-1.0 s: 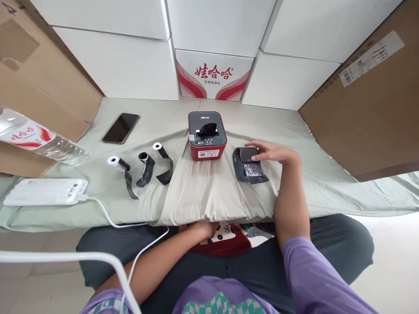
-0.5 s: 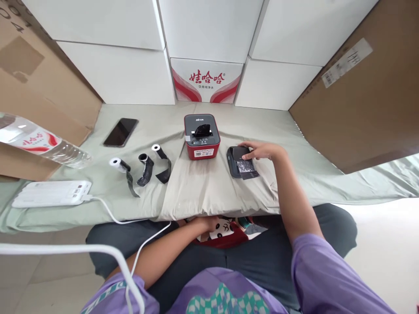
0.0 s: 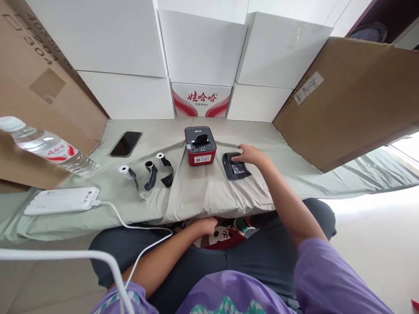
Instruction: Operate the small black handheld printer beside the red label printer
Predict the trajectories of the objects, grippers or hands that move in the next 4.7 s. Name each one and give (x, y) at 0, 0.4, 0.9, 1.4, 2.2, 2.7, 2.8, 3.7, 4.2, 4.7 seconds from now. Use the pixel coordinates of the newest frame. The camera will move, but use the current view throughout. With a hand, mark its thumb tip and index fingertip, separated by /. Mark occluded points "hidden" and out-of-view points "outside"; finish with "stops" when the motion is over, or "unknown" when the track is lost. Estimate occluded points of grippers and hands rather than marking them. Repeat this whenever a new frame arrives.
right hand: (233, 160)/(237, 148) (229, 163)/(232, 154) (223, 160)/(233, 152) (226, 156)/(238, 145) (226, 158)/(238, 144) (228, 161)/(245, 146) (229, 162)/(243, 148) (219, 169)/(223, 160) (231, 173)/(254, 162) (233, 170)/(249, 161)

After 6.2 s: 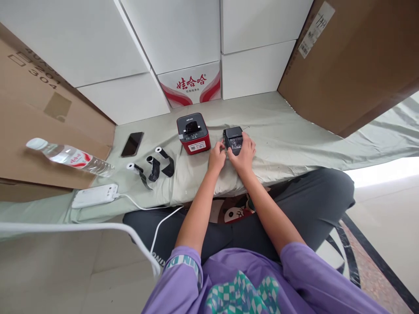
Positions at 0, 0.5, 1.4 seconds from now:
left hand: (222, 152)/(226, 148) (222, 152)/(226, 148) (226, 153)/(229, 135)
right hand: (231, 150)/(242, 133) (231, 149)/(243, 130) (240, 134)/(241, 133)

